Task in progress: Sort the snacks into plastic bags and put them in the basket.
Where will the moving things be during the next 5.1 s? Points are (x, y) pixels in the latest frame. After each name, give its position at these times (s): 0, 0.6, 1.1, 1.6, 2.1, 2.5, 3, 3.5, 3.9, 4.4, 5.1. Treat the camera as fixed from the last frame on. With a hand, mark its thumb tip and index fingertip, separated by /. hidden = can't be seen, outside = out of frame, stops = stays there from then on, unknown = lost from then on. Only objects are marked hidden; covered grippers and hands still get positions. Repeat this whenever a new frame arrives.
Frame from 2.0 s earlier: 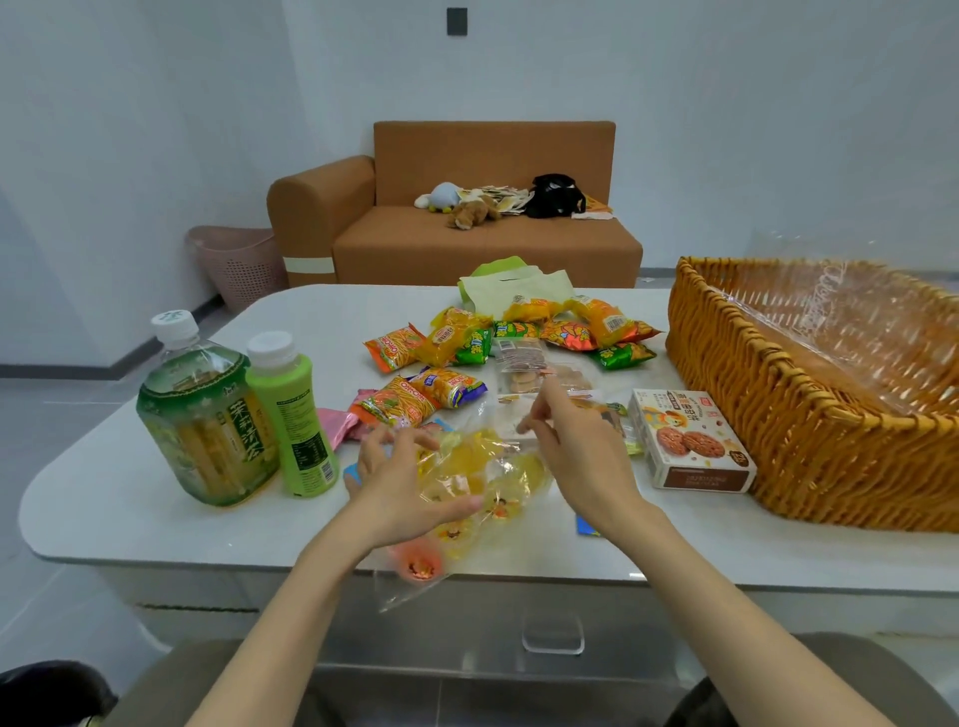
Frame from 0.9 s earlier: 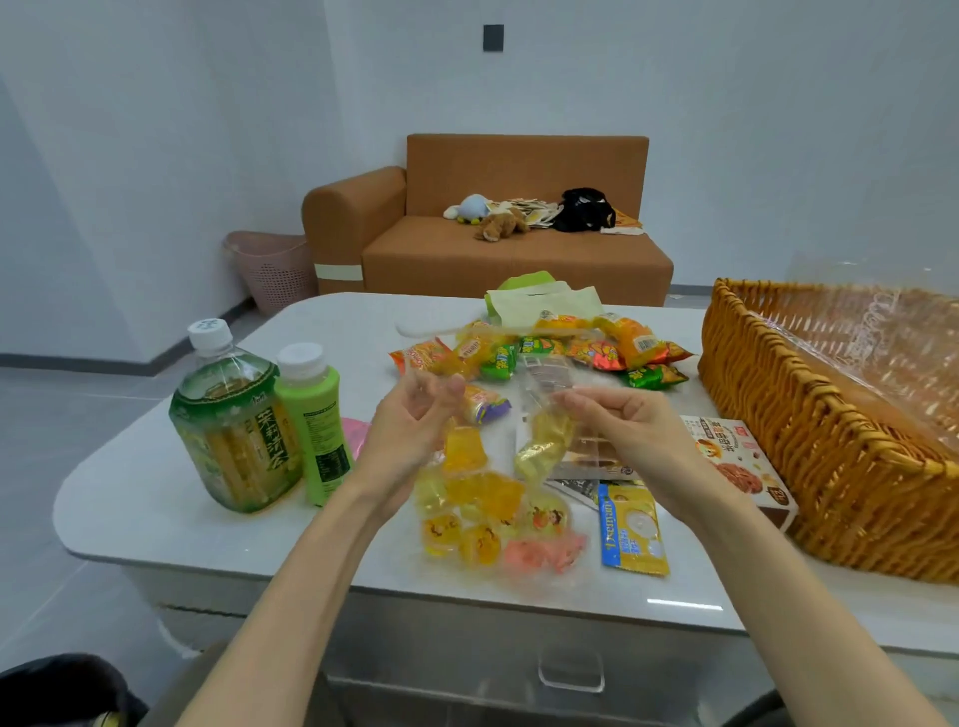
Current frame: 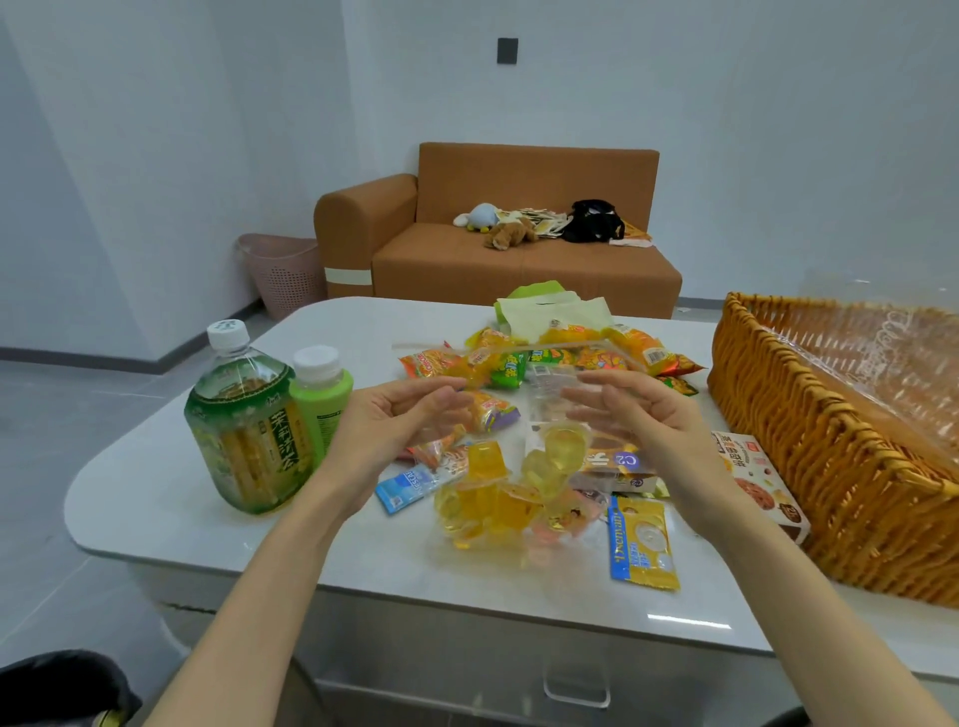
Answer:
clear bag of jelly cups: (512, 472) (512, 485) (512, 489) (510, 489) (511, 487) (513, 487) (516, 490) (517, 493) (518, 501) (516, 497) (511, 492)
left hand: (450, 392)/(463, 379) (441, 415)/(454, 401) (423, 404)/(425, 426) (471, 443)/(435, 421) (442, 404)/(473, 408) (424, 391)/(474, 408) (500, 429)/(498, 412) (484, 428)/(495, 412) (499, 441)/(511, 423) (489, 429)/(497, 419) (444, 417)/(467, 408)
right hand: (604, 387)/(578, 373) (607, 411)/(586, 398) (629, 422)/(615, 440) (578, 428)/(602, 426) (595, 412)/(601, 378) (600, 403)/(600, 377) (547, 447)/(600, 360) (577, 433)/(596, 371) (501, 440)/(513, 422) (562, 443)/(565, 437) (594, 429)/(574, 419)

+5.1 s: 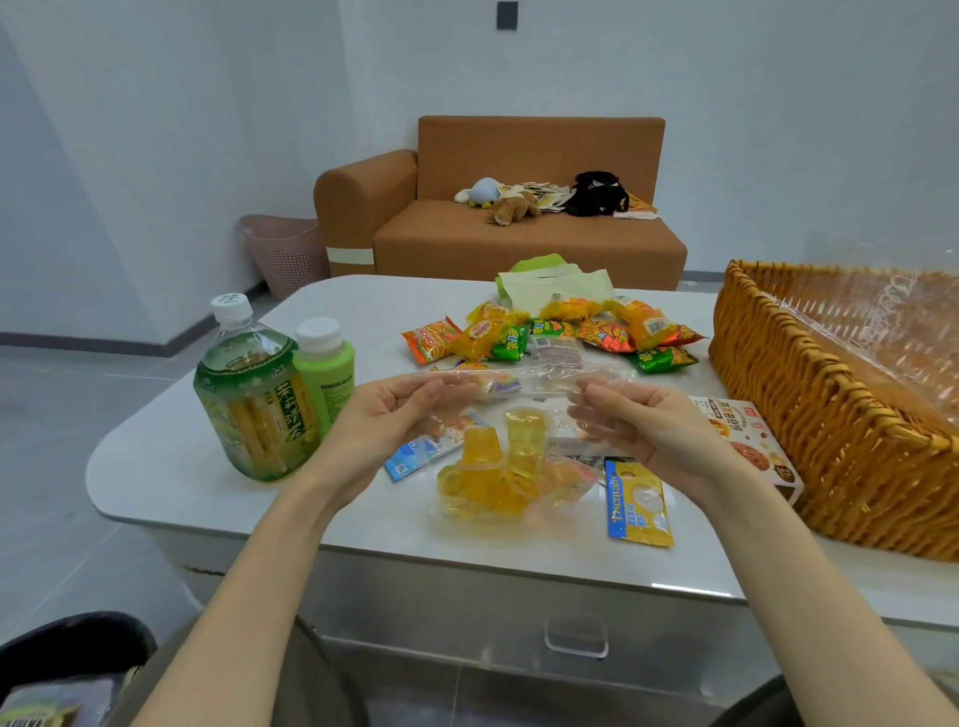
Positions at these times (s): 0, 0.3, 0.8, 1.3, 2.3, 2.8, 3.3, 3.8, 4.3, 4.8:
clear bag of jelly cups: (509, 454) (510, 452) (514, 448) (514, 447) (515, 451) (519, 465) (529, 466) (590, 417) (905, 219) outside
left hand: (443, 383)/(466, 375) (445, 382)/(464, 372) (464, 367)/(489, 373) (458, 368)/(485, 379) (451, 366)/(481, 370) (446, 351)/(475, 364) (457, 380)/(490, 395) (525, 314)/(551, 334) (766, 161)/(756, 139) (829, 294)/(790, 264)
right hand: (590, 392)/(571, 384) (594, 383)/(575, 371) (605, 354)/(597, 369) (610, 354)/(597, 358) (600, 412)/(604, 391) (617, 377)/(603, 363) (574, 382)/(572, 336) (631, 328)/(636, 353) outside outside

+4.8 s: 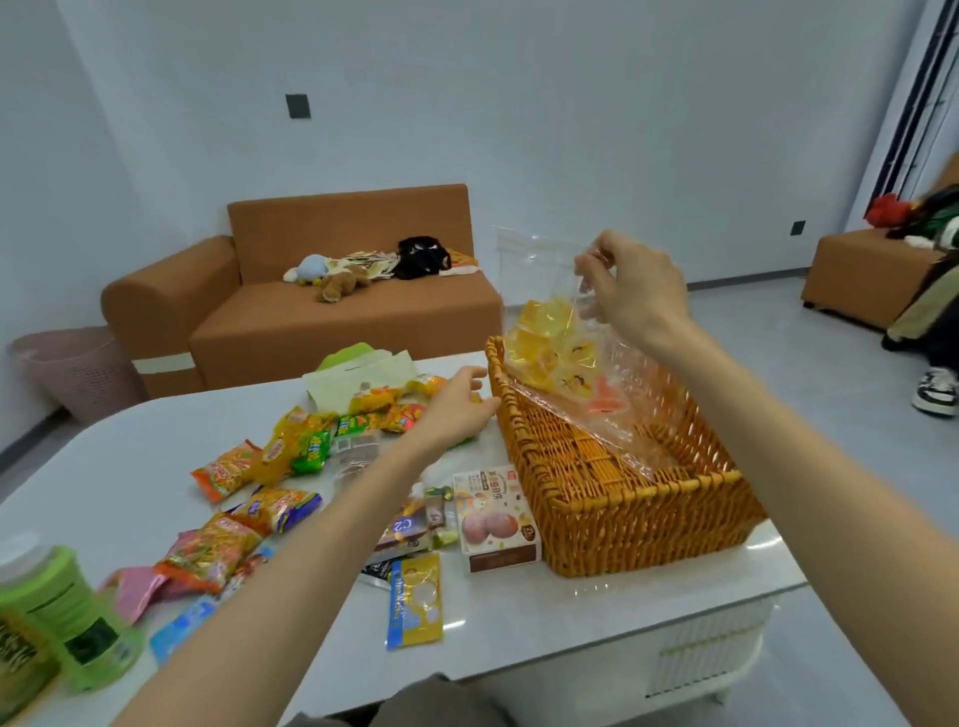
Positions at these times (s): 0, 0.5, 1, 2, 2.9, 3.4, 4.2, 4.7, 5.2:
clear bag of jelly cups: (557, 333) (604, 403) (589, 454) (584, 423) (557, 377) (554, 375) (515, 384) stops
stack of clear plastic bags: (614, 405) (614, 405) (614, 405) (614, 405) (614, 405) (586, 332) (397, 296) (175, 488) (201, 436)
left hand: (504, 393)/(485, 365) (577, 417)/(524, 341) (567, 428)/(570, 409) (560, 358)/(561, 372) (531, 345)/(529, 329) (531, 320)/(535, 310) (425, 321)/(385, 285) (197, 504)/(225, 504) (42, 634)/outside
right hand: (583, 249)/(583, 270) (607, 335)/(615, 349) (597, 429)/(606, 440) (638, 352)/(622, 347) (626, 329)/(626, 324) (627, 333)/(621, 330) (483, 322)/(462, 306) (329, 513)/(253, 503) (315, 522)/(262, 448)

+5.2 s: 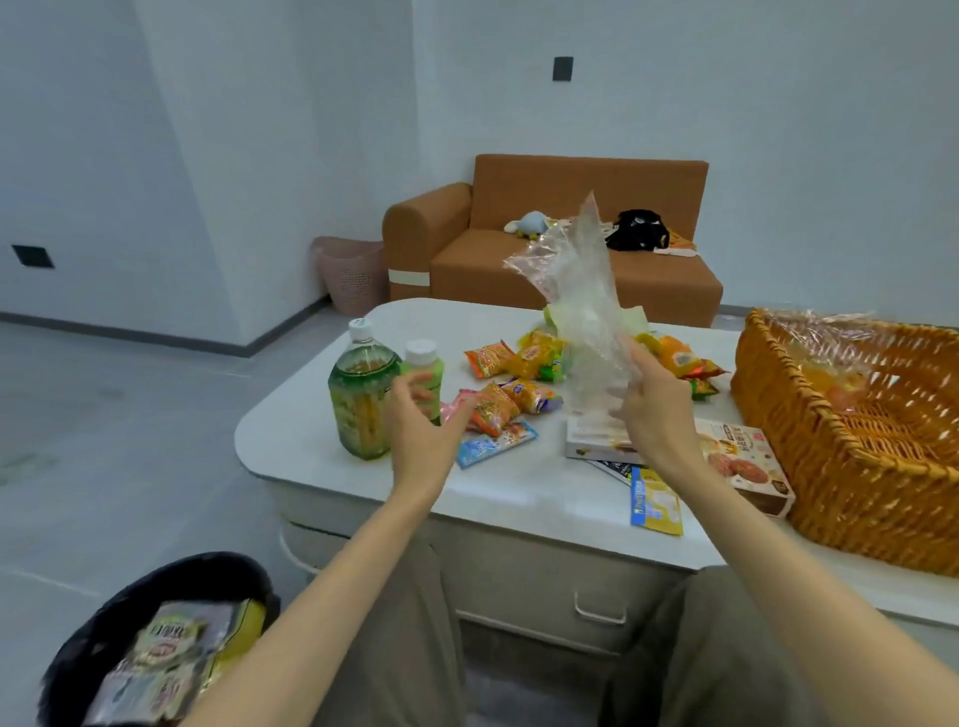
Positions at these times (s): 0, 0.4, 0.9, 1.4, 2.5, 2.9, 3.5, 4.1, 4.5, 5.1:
large green tea bottle: (367, 396) (367, 396) (367, 389) (367, 384) (389, 324) stops
small lime-green bottle: (423, 381) (423, 381) (423, 381) (420, 395) (433, 328) stops
stack of clear plastic bags: (581, 300) (543, 366) (510, 428) (510, 428) (510, 428) (510, 428) (541, 445) (361, 420) (355, 450) (365, 436)
left hand: (474, 393)/(432, 369) (414, 424)/(372, 391) (392, 417)/(341, 398) (389, 418)/(329, 376) (401, 356)/(345, 327) (456, 416)/(438, 402) (503, 437)/(494, 427) (342, 452)/(326, 459) (345, 470)/(343, 500) (410, 477)/(418, 467)
right hand: (635, 393)/(614, 324) (568, 414)/(572, 391) (553, 436)/(568, 380) (407, 423)/(422, 398) (438, 346)/(457, 327) (508, 383)/(510, 357) (574, 458)/(595, 410) (445, 448)/(441, 414) (441, 456)/(432, 434) (532, 385)/(531, 371)

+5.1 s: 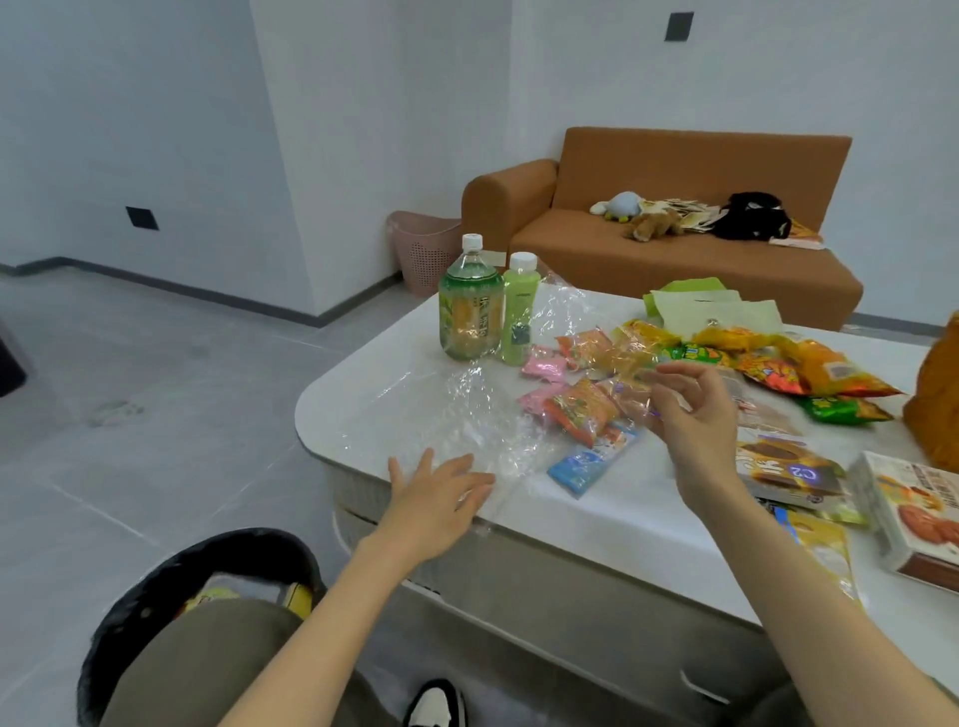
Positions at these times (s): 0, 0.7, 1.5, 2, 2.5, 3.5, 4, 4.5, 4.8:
clear plastic bag with white lettering: (577, 352) (645, 469) (681, 619) (639, 512) (684, 556) (712, 521) (702, 500) (683, 494) (668, 488)
left hand: (484, 482)/(493, 470) (534, 356)/(565, 386) (654, 438)/(647, 442) (588, 428)/(594, 417) (617, 454)/(624, 437) (642, 396)/(678, 397) (598, 366)/(630, 349) (653, 400)/(596, 369) (588, 376)/(587, 375)
right hand: (654, 385)/(658, 367) (778, 411)/(794, 381) (727, 477)/(736, 484) (779, 496)/(798, 481) (743, 499)/(702, 496) unknown

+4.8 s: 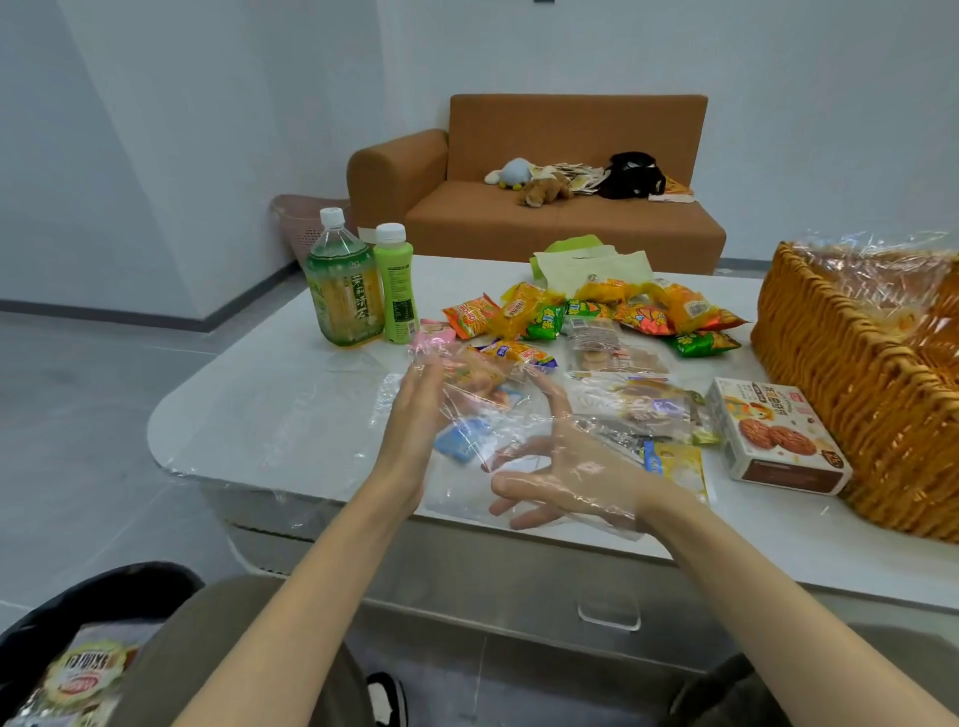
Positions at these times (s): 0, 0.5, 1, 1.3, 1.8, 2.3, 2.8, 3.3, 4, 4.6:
clear plastic bag with white lettering: (532, 442) (438, 389) (355, 401) (341, 404) (346, 403) (366, 400) (394, 399) (442, 398) (482, 427) (481, 430)
orange snack packet: (472, 375) (472, 375) (472, 375) (472, 375) (465, 390) (534, 310) (547, 340) (562, 364) (443, 458) (433, 462)
yellow and purple snack packet: (521, 358) (521, 358) (521, 358) (521, 358) (521, 358) (503, 349) (493, 346) (511, 352) stops
left hand: (441, 342)/(453, 342) (321, 336)/(337, 335) (246, 318)/(253, 323) (248, 317)/(252, 321) (245, 316)/(248, 323) (259, 316)/(269, 324) (299, 344)/(310, 344) (346, 314)/(355, 331) (397, 333)/(428, 336) (439, 355)/(456, 364)
right hand: (485, 488)/(532, 366) (494, 388)/(520, 310) (481, 359)/(483, 356) (442, 387)/(475, 374) (454, 411)/(485, 376) (501, 312)/(536, 299) (524, 368)/(540, 314) (538, 352)/(555, 352) (457, 448)/(476, 452) (453, 440)/(462, 459)

